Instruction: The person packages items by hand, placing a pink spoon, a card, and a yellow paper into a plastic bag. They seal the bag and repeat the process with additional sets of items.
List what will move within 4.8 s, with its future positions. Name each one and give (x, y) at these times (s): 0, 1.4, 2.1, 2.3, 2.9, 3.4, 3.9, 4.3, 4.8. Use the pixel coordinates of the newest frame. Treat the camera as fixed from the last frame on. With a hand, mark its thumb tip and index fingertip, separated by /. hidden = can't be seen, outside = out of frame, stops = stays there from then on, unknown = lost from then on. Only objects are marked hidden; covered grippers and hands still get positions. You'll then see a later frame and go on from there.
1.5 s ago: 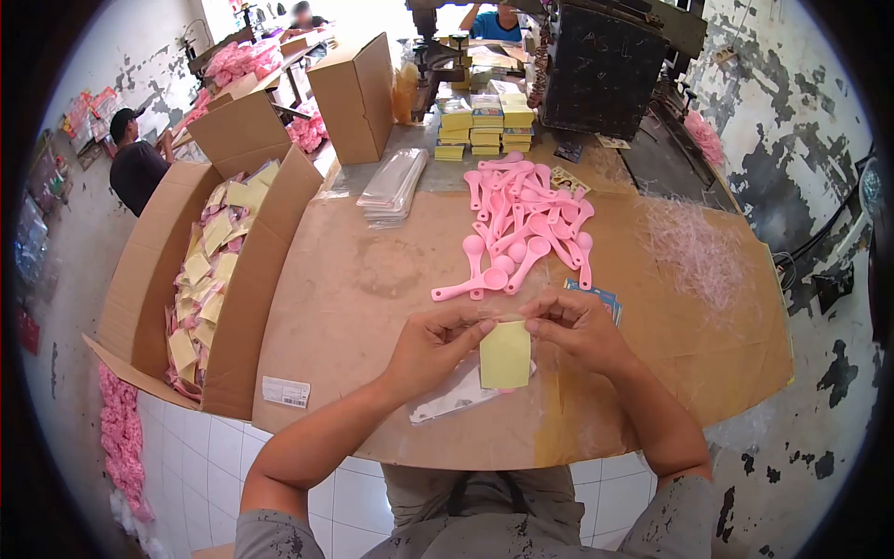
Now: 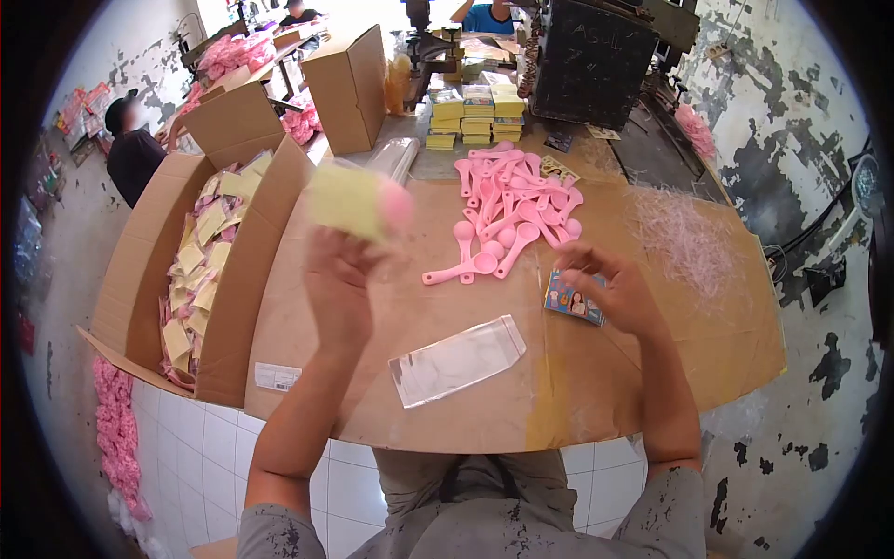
clear plastic bag: (457, 361) (458, 337) (462, 337) (454, 348) (463, 342) (461, 349) (457, 351) (459, 342) (461, 344)
blue picture card with yellow back: (571, 298) (525, 324) (537, 275) (523, 297) (473, 330) (464, 344) (456, 348) (458, 337) (457, 335)
pink plastic spoon: hidden hidden hidden hidden hidden hidden (568, 219) (538, 280) (483, 330)
left hand: (342, 229)/(349, 203) (461, 298)/(457, 291) (474, 307)/(467, 276) (476, 316)/(474, 283) (477, 317)/(478, 284) (479, 328)/(487, 305) (475, 313)/(482, 297) (479, 314)/(485, 291) (483, 317)/(492, 300)
right hand: (568, 281)/(558, 252) (537, 321)/(526, 306) (554, 276)/(548, 258) (544, 299)/(532, 282) (510, 327)/(508, 308) (553, 272)/(546, 255) (579, 218)/(582, 208) (568, 260)/(557, 259) (514, 303)/(489, 274)

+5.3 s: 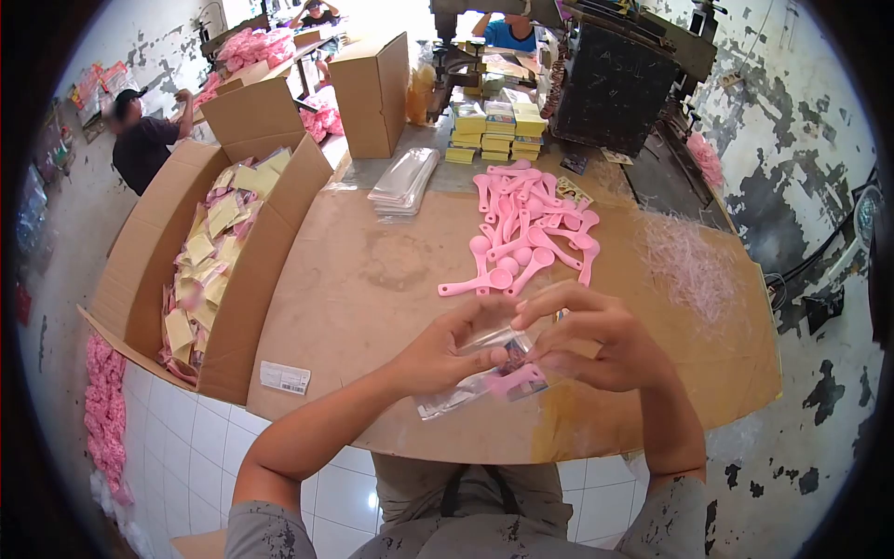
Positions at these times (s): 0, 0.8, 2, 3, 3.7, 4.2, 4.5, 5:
clear plastic bag: (511, 366) (518, 361) (518, 359) (519, 354) (516, 354) (519, 335) (301, 170) (226, 221)
blue picture card with yellow back: (517, 375) (516, 369) (518, 360) (519, 355) (516, 353) (519, 335) (294, 171) (226, 220)
pink plastic spoon: (514, 380) hidden hidden hidden hidden hidden (351, 161) hidden
clear plastic bag: (453, 397) (453, 397) (453, 397) (453, 397) (453, 397) (453, 397) (453, 397) (482, 362)
left hand: (504, 354)/(522, 312) (531, 326)/(541, 293) (518, 324)/(523, 291) (508, 324)/(519, 311) (507, 318)/(520, 307) (513, 321)/(518, 307) (331, 202)/(346, 181) (490, 336)/(488, 312)
right hand: (545, 361)/(534, 350) (563, 300)/(564, 285) (687, 277)/(692, 249) (554, 321)/(543, 310) (548, 320)/(539, 300) (544, 333)/(534, 310) (593, 286)/(589, 268) (598, 306)/(597, 291)

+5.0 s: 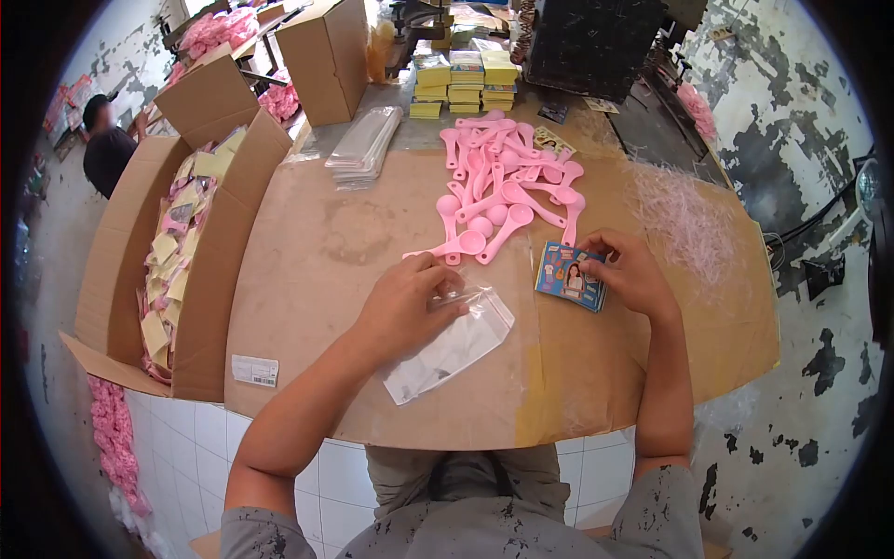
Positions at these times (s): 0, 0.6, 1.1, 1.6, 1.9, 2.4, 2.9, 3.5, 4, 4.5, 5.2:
clear plastic bag: (448, 345) (451, 345) (458, 334) (457, 349) (453, 343) (474, 327) (457, 336) (443, 355) (434, 355) (425, 372) (432, 392)
blue picture card with yellow back: (571, 274) (541, 287) (541, 273) (527, 302) (528, 287) (498, 302) (460, 333) (450, 347) (441, 347) (428, 378) (423, 409)
pink plastic spoon: (573, 217) (573, 217) (573, 217) (573, 217) (573, 217) (573, 217) (572, 221) (510, 270) (499, 277) (458, 354) hidden
left hand: (461, 310)/(457, 283) (453, 303)/(445, 285) (472, 296)/(469, 258) (475, 312)/(476, 271) (474, 301)/(472, 259) (479, 306)/(479, 259) (471, 291)/(474, 263) (480, 302)/(492, 283) (473, 289)/(482, 275) (473, 305)/(487, 272) (479, 324)/(497, 297)
right hand: (585, 269)/(584, 252) (549, 281)/(545, 261) (549, 270)/(543, 246) (536, 290)/(523, 274) (542, 278)/(532, 259) (523, 287)/(521, 267) (583, 242)/(568, 231) (527, 244)/(528, 202) (528, 256)/(525, 222) (506, 320)/(492, 309) (506, 303)/(500, 287)

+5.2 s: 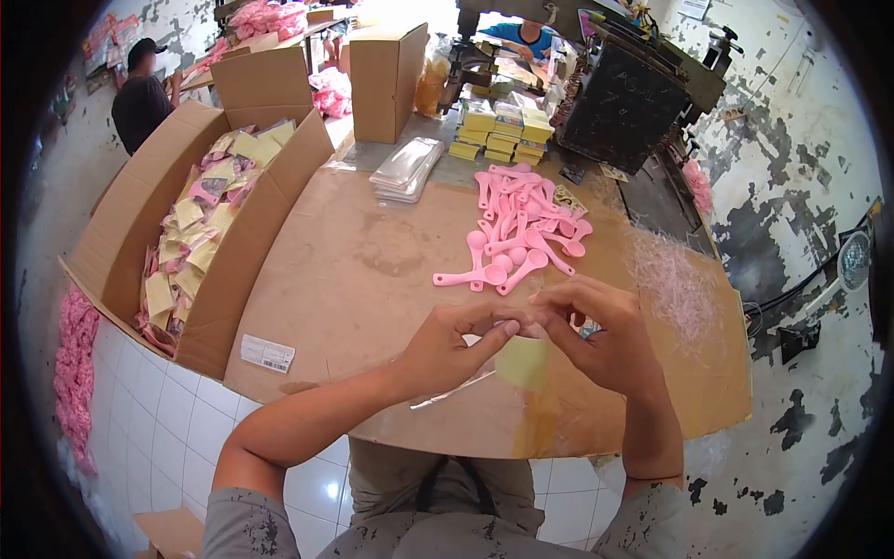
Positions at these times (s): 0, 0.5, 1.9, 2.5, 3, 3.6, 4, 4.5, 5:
clear plastic bag: (520, 356) (519, 349) (506, 362) (512, 375) (509, 352) stops
blue picture card with yellow back: (520, 363) (519, 358) (506, 368) (510, 382) (509, 352) (516, 343) stops
pink plastic spoon: hidden hidden (498, 394) (497, 410) (506, 379) (514, 370) stops
left hand: (513, 335)/(528, 316) (511, 318)/(526, 302) (504, 332)/(515, 296) (510, 343)/(526, 313) (504, 312)/(507, 282) (505, 314)/(510, 298) (500, 312)/(505, 305) stops
right hand: (546, 315)/(544, 302) (542, 300)/(539, 290) (525, 312)/(529, 295) (602, 287)/(603, 283) (699, 311)/(704, 285) (535, 327)/(526, 307) (536, 326)/(528, 314) stops

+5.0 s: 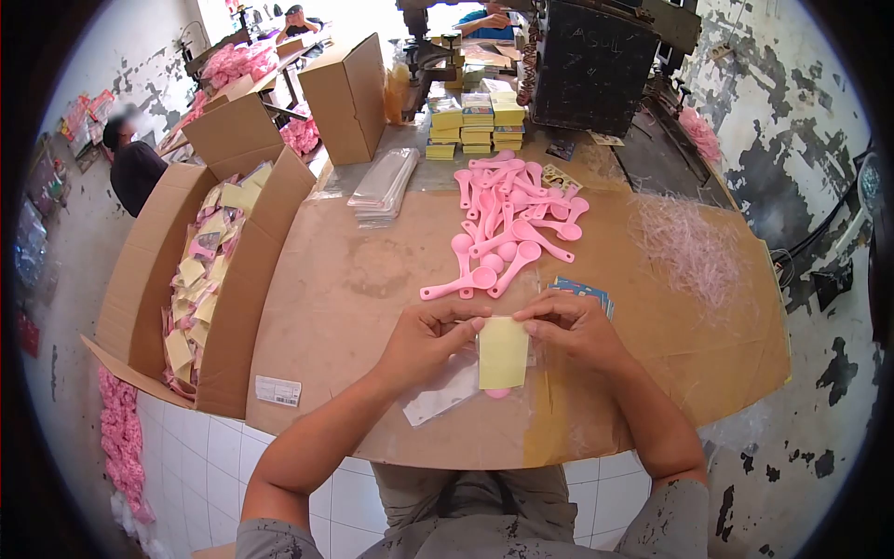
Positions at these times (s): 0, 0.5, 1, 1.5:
clear plastic bag: (503, 355) (502, 343) (235, 203) hidden
blue picture card with yellow back: (503, 352) (502, 340) (231, 211) hidden
pink plastic spoon: (499, 391) (501, 378) (255, 170) hidden
clear plastic bag: (443, 395) (443, 395) (443, 395) (459, 371)
left hand: (477, 321)/(489, 313) (477, 310)/(485, 290) (260, 239)/(280, 214) (475, 338)/(471, 323)
right hand: (530, 327)/(518, 320) (525, 340)/(511, 314) (574, 289)/(570, 259) (594, 300)/(591, 284)

